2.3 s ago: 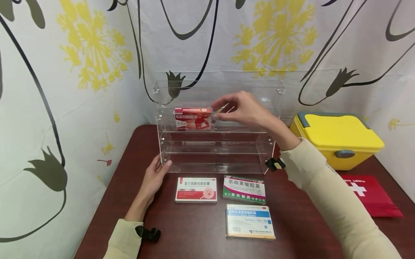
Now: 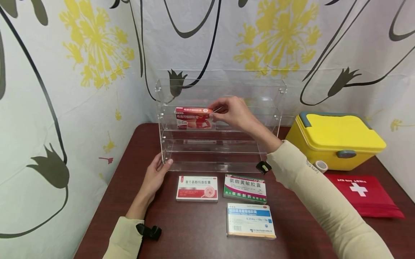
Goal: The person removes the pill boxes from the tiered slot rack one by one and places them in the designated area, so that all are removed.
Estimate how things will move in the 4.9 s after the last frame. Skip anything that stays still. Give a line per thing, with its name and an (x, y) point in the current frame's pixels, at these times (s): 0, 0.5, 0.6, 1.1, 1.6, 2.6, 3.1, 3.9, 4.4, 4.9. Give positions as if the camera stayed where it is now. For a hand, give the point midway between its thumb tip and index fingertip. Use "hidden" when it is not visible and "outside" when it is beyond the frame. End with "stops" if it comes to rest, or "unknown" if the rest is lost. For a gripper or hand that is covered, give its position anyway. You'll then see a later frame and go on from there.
red ibuprofen pill box: (195, 119) (194, 118) (194, 118) (194, 118) (195, 118) (195, 114) (194, 110) (195, 102) (195, 102) (195, 110)
right hand: (213, 113) (212, 113) (212, 113) (213, 111) (213, 110) (214, 105) (214, 102) (217, 93) (218, 92) (217, 100)

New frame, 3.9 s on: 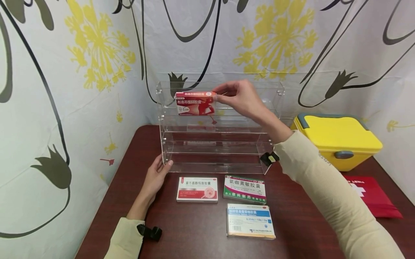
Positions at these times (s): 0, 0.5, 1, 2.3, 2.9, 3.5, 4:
red ibuprofen pill box: (195, 104) (195, 103) (195, 112) (193, 157) (192, 189) (194, 213) (194, 217)
right hand: (216, 95) (217, 94) (216, 102) (216, 148) (214, 180) (215, 202) (214, 206)

